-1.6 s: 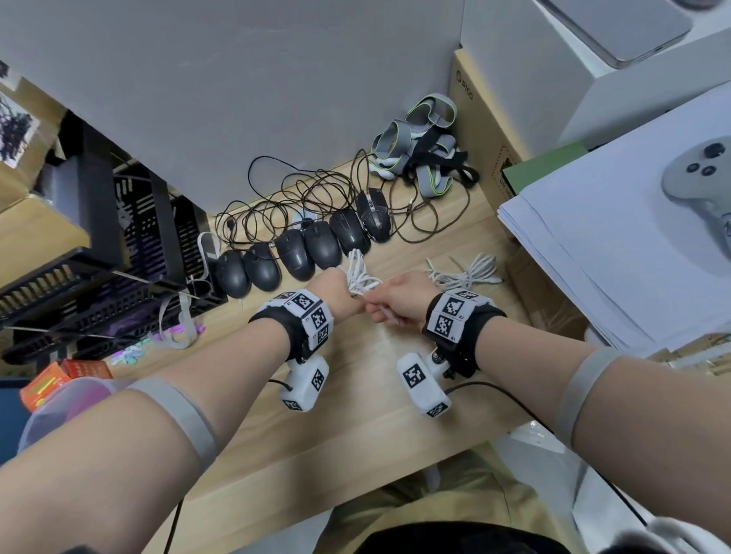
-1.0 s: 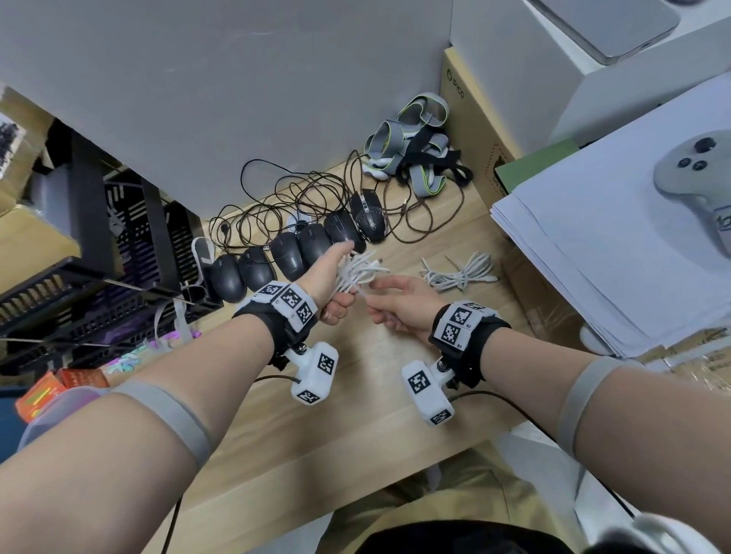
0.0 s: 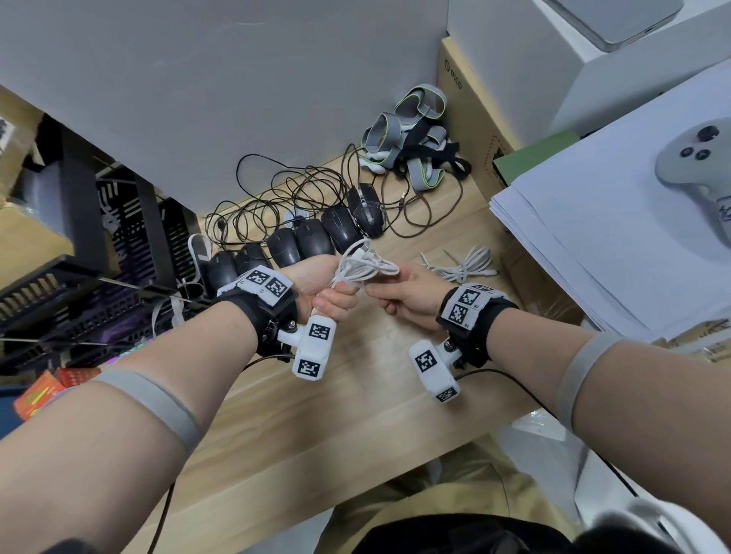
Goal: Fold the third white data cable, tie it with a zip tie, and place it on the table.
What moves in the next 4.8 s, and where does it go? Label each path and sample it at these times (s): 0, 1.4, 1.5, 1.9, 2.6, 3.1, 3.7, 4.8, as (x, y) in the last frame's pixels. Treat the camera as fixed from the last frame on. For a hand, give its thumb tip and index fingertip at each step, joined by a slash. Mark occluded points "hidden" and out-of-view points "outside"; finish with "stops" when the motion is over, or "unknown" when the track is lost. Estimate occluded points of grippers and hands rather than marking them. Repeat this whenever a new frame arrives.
white zip tie: hidden (370, 284) (369, 285) (360, 271) (360, 287) (355, 290) (354, 289) (361, 283)
left hand: (359, 279)/(339, 288) (359, 237)/(352, 283) (358, 235)/(351, 285) (348, 233)/(356, 283) (348, 240)/(353, 284) (350, 248)/(354, 282) (349, 260)/(357, 283) (353, 269)/(356, 294)
right hand: (367, 291)/(360, 281) (377, 291)/(369, 295) (373, 292)/(370, 296) (364, 272)/(356, 271) (362, 273)/(358, 275) (361, 281)/(357, 285) (361, 289)/(358, 283) (363, 303)/(357, 301)

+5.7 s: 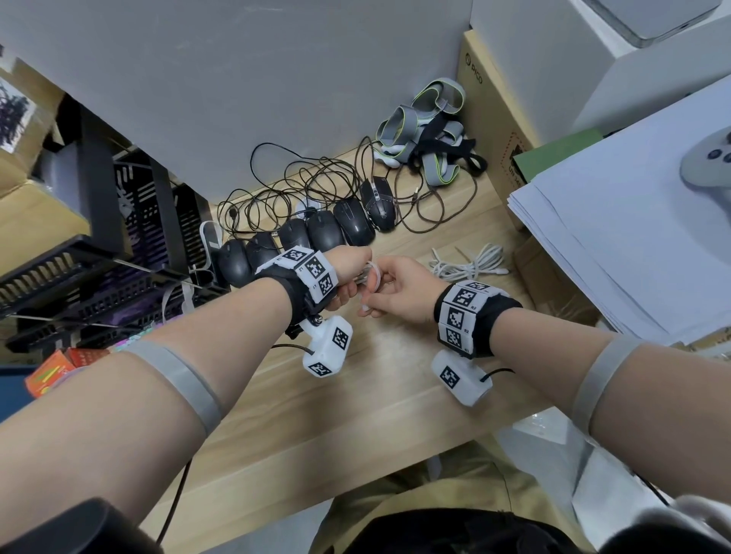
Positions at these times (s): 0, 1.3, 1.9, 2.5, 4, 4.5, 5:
folded white data cable: (365, 273) (371, 265) (371, 260) (372, 248) (370, 241) (370, 225) (375, 238)
white zip tie: (376, 275) (374, 275) (375, 276) (377, 276) (388, 263) (382, 248) (389, 262)
left hand: (363, 268)/(368, 287) (368, 255)/(369, 278) (368, 253)/(369, 274) (388, 274)/(387, 273) (400, 255)/(394, 263) (386, 245)/(367, 246) (398, 257)/(389, 260)
right hand: (362, 294)/(369, 286) (371, 303)/(371, 291) (371, 289)/(368, 280) (380, 287)/(377, 269) (394, 270)/(400, 246) (406, 271)/(422, 253) (391, 268)/(391, 263)

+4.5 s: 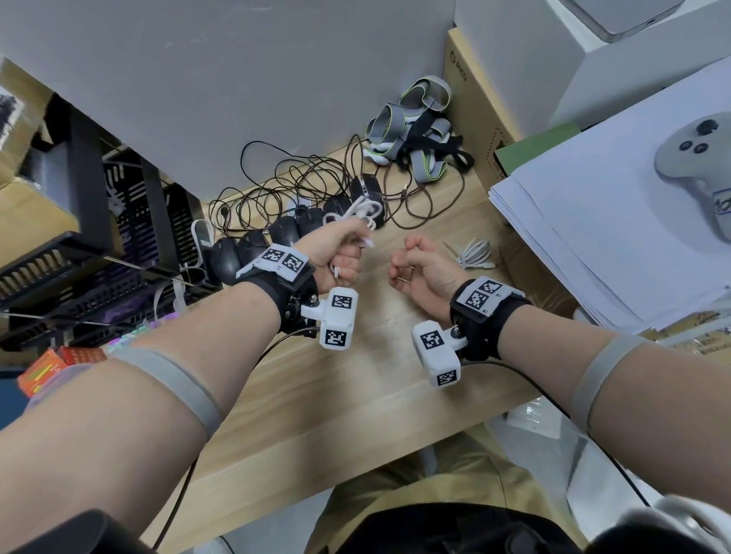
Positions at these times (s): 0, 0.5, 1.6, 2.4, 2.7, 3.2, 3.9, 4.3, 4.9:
folded white data cable: (355, 219) (361, 233) (360, 231) (363, 231) (363, 233) (368, 245) (371, 259) (371, 257) (371, 265)
white zip tie: (368, 242) (374, 256) (379, 258) (378, 257) (385, 266) (382, 252) (394, 261) hidden hidden
left hand: (372, 240)/(353, 240) (384, 251)/(375, 254) (386, 246)/(382, 257) (377, 250)/(361, 248) (376, 253)/(363, 251) (381, 224)/(379, 257) (374, 256)/(381, 262) (375, 267)/(379, 266) (390, 277)/(390, 273)
right hand: (392, 265)/(407, 247) (377, 262)/(376, 257) (382, 269)/(377, 267) (381, 267)/(387, 271) (396, 276)/(396, 280) (382, 252)/(382, 263) (381, 268)/(392, 274) (376, 267)/(387, 287) (381, 276)/(391, 290)

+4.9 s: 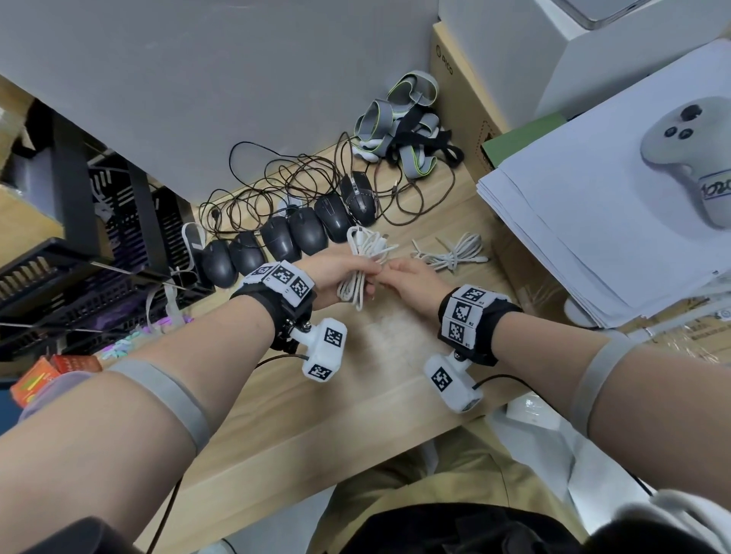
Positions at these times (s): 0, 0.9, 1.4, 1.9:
folded white data cable: (362, 263) (394, 286) (442, 298) (466, 279)
left hand: (382, 273)/(382, 270) (407, 298)/(404, 303) (409, 292)/(422, 307) (351, 292)/(357, 300)
right hand: (372, 273)/(383, 287) (402, 300)/(403, 310) (434, 295)/(436, 306) (470, 280)/(479, 293)

